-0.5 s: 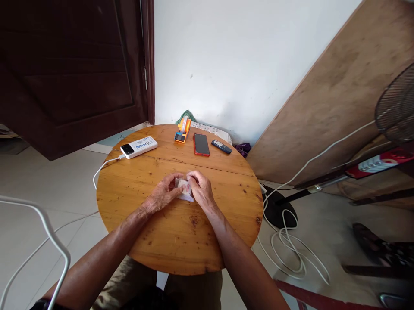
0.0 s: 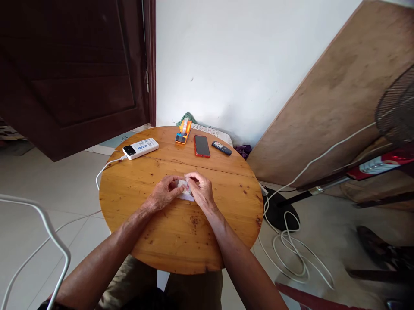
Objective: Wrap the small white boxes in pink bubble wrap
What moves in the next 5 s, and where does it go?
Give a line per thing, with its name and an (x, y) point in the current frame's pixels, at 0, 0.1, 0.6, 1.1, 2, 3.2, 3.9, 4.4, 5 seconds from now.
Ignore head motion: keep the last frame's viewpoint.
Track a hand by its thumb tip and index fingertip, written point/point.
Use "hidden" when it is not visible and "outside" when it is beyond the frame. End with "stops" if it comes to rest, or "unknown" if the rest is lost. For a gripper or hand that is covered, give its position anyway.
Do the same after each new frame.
left hand: (184, 187)/(183, 181) (184, 186)/(183, 182) (179, 189)/(182, 181) (178, 189)/(182, 181) (174, 191)/(178, 174) (183, 189)/(183, 171) (178, 191)/(180, 173) (179, 188)/(181, 177) (188, 189)/(183, 174)
right hand: (188, 178)/(185, 179) (188, 179)/(184, 181) (188, 186)/(182, 189) (189, 192)/(180, 192) (187, 198)/(185, 173) (188, 193)/(188, 172) (193, 190)/(190, 176) (191, 187)/(188, 184) (195, 181)/(192, 183)

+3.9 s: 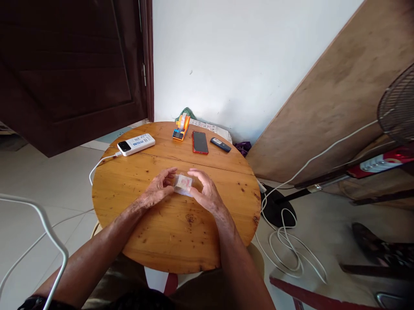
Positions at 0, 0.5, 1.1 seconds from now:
left hand: (173, 189)/(177, 169) (174, 186)/(177, 174) (185, 187)/(179, 171)
right hand: (190, 187)/(186, 173) (187, 184)/(185, 182) (192, 178)/(188, 180)

